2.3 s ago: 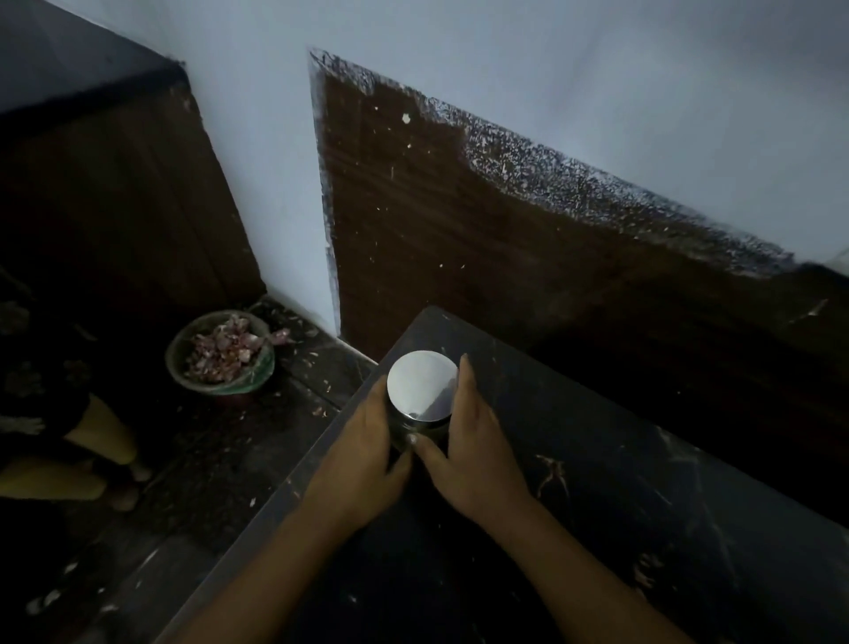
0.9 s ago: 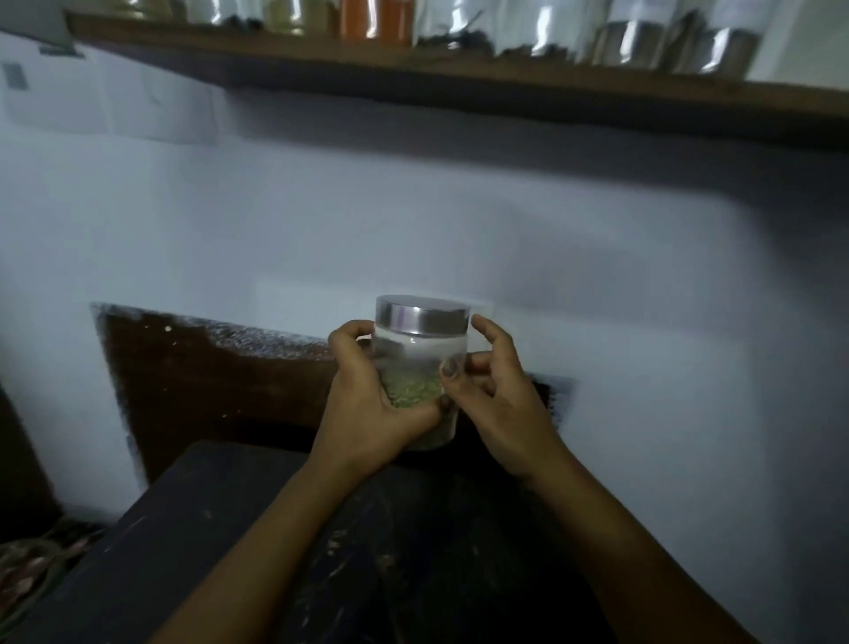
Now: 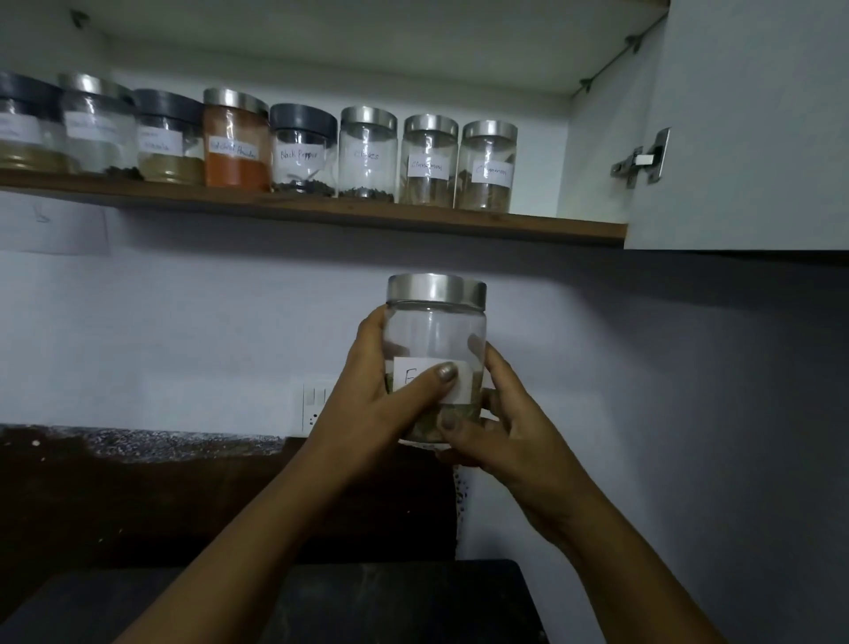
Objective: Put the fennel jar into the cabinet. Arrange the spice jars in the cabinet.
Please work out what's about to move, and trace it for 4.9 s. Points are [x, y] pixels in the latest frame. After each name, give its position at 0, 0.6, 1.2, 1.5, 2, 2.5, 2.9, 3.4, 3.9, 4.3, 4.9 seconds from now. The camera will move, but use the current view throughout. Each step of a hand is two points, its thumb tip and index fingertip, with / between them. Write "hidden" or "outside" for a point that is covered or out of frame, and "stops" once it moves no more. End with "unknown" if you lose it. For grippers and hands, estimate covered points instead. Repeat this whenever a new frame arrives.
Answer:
fennel jar with steel lid: [435, 359] [494, 310] [589, 167] [571, 166] [549, 174] [542, 175] [539, 176] [539, 176] hidden hidden hidden
coriander powder jar with gray lid: [26, 124] [26, 124] [26, 124] [26, 124] [26, 124] [26, 124] [26, 124] [26, 124] [26, 124] [30, 133] [81, 153]
black pepper jar with steel lid: [100, 127] [100, 127] [100, 127] [100, 127] [100, 127] [100, 127] [100, 127] [100, 127] [100, 127] [108, 137] [137, 154]
left hand: [448, 377]/[421, 297] [486, 359]/[448, 245] [573, 221]/[557, 116] [570, 208]/[549, 125] [536, 211]/[531, 188] [533, 214]/[531, 202] [474, 241]/[504, 204] [270, 255]/[285, 228] outside/[14, 139] outside/[27, 71] [71, 116]/[81, 125]
right hand: [420, 419]/[458, 328] [491, 359]/[517, 288] [580, 210]/[611, 143] [563, 197]/[589, 146] [561, 194]/[570, 183] [554, 202]/[565, 188] [511, 231]/[571, 202] [315, 254]/[374, 207] [82, 192]/[96, 139] [81, 103]/[79, 56] [103, 112]/[95, 108]

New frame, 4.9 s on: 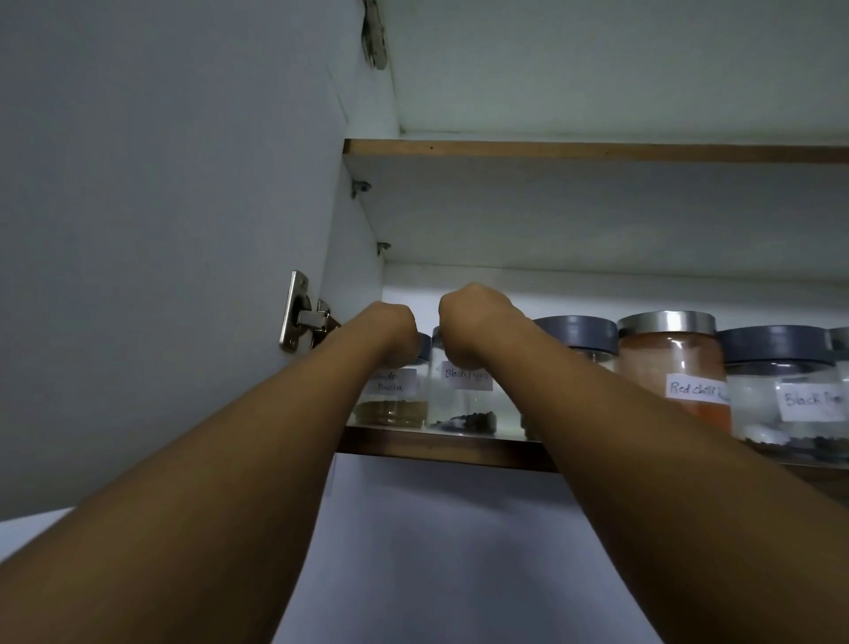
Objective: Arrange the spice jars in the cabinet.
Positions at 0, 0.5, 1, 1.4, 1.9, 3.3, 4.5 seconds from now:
black pepper jar with steel lid: [464, 382] [453, 388] [446, 392] [449, 393] [465, 379] stops
garam masala jar with gray lid: [578, 348] [578, 348] [578, 348] [578, 348] [578, 348] [545, 389] [519, 396]
red chilli powder jar: [674, 374] [674, 374] [674, 374] [674, 374] [674, 374] [625, 391] [569, 398]
left hand: [408, 342]/[403, 350] [406, 360]/[412, 356] [395, 360]/[403, 349] [394, 369]/[400, 342] [404, 368]/[407, 316] [535, 332]/[541, 333] [513, 353]/[505, 354]
right hand: [456, 338]/[453, 334] [452, 360]/[449, 355] [460, 373]/[458, 380] [459, 380]/[446, 359] [433, 379]/[423, 311] [622, 334]/[614, 330] [575, 375]/[570, 371]

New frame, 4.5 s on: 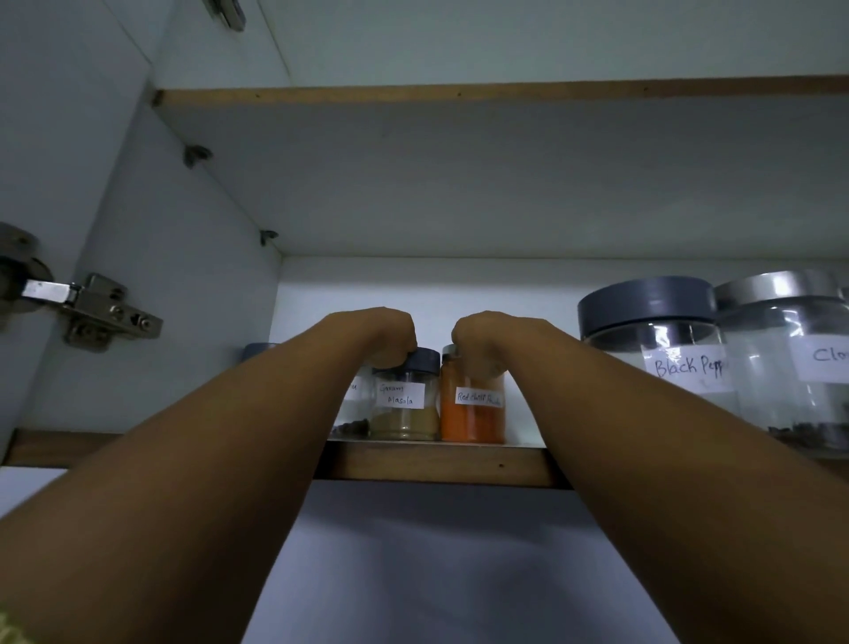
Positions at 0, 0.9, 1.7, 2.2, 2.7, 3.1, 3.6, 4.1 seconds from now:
black pepper jar with gray lid: [659, 356] [659, 356] [648, 372] [594, 388] [559, 398] [555, 400] [575, 385] [575, 385]
cloves jar with steel lid: [796, 365] [796, 365] [793, 373] [692, 389] [633, 398] [618, 401] [624, 394] [624, 394]
left hand: [400, 346]/[399, 349] [520, 333]/[510, 284] [658, 283]/[647, 289] unknown
right hand: [470, 368]/[468, 364] [495, 295]/[501, 255] [808, 289]/[843, 287] unknown

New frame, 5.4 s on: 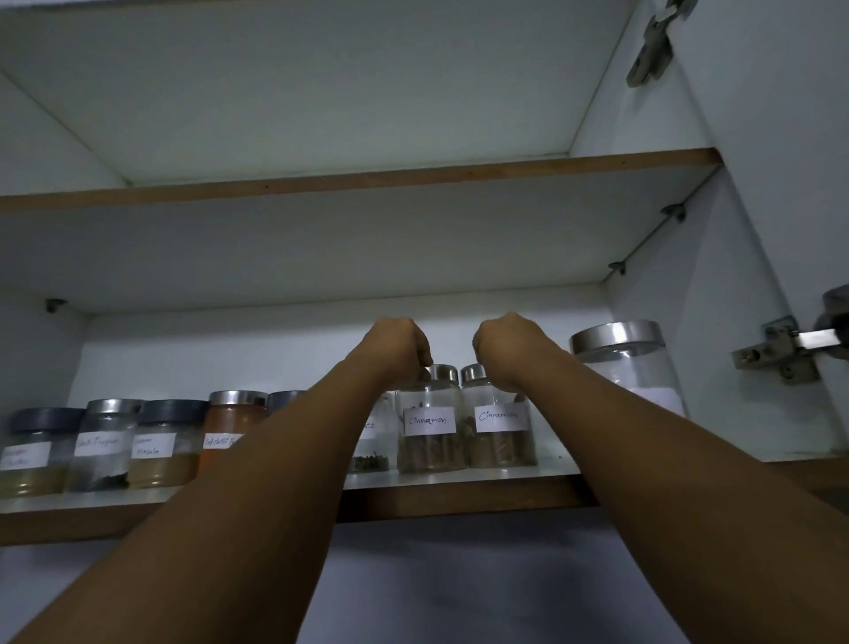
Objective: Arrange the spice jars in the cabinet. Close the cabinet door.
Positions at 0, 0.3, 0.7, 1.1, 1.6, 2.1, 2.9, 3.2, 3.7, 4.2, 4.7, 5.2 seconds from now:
fennel jar with steel lid: [629, 378] [629, 378] [629, 378] [629, 378] [628, 393] [550, 412] [535, 412] stops
cinnamon jar with steel lid: [497, 416] [481, 419] stops
left hand: [425, 372]/[426, 360] [413, 373]/[416, 379] [403, 381]/[404, 385] [463, 401]/[465, 369] [430, 439]/[397, 488] [421, 435]/[392, 468] [420, 429]/[388, 461] [416, 431]/[387, 467] [371, 541]/[360, 483] unknown
right hand: [492, 365]/[487, 357] [489, 391]/[484, 391] [486, 409]/[469, 382] [473, 395]/[457, 346] [596, 356]/[616, 315] [560, 383]/[562, 376] [521, 408]/[517, 334] [467, 442]/[496, 485] [456, 451]/[488, 470] outside unknown

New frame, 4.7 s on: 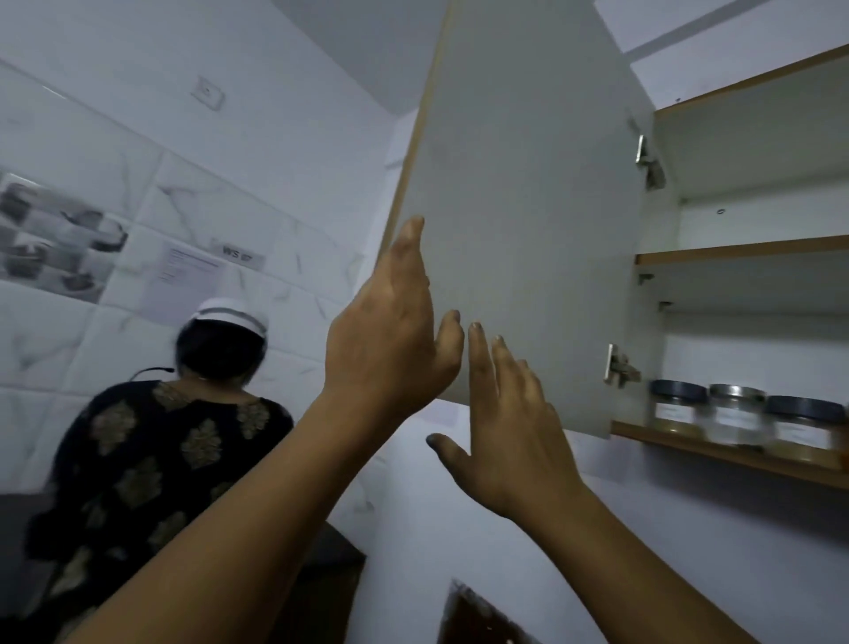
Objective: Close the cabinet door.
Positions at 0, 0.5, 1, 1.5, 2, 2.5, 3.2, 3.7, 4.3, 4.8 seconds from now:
wooden cabinet door with white inside: [524, 212] [523, 214] [661, 223] outside outside [830, 300] [834, 291] stops
left hand: [457, 314]/[420, 219] [431, 307]/[396, 288] [712, 309]/[669, 206] outside outside outside outside unknown
right hand: [423, 425]/[483, 317] [390, 381]/[436, 297] [585, 434]/[662, 322] outside outside outside outside unknown

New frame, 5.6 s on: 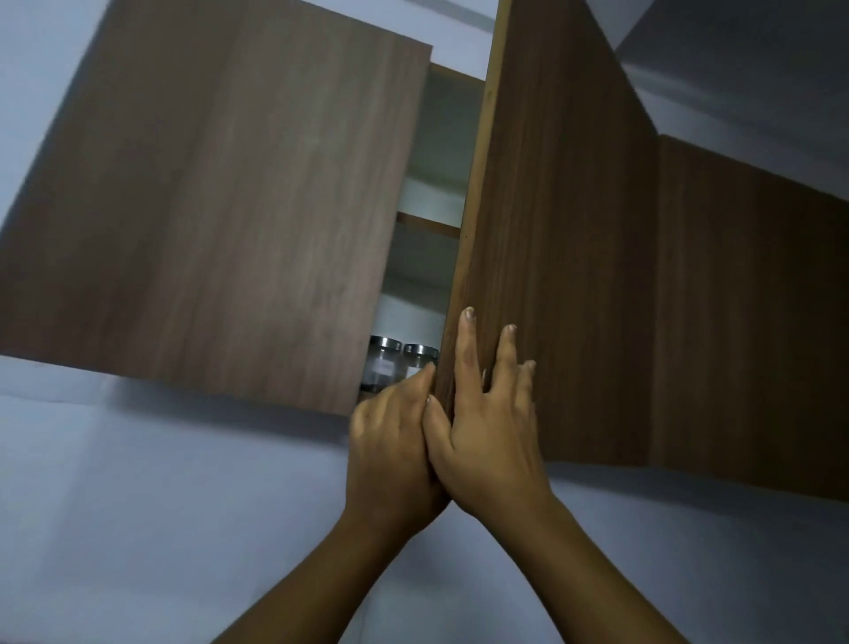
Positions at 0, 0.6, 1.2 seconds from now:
wooden cabinet door with white inside: [557, 252] [490, 262] [490, 277]
left hand: [470, 438]/[431, 373] [365, 438]/[354, 385] [355, 464]/[347, 396]
right hand: [423, 386]/[470, 305] [351, 394]/[384, 350] [347, 414]/[378, 358]

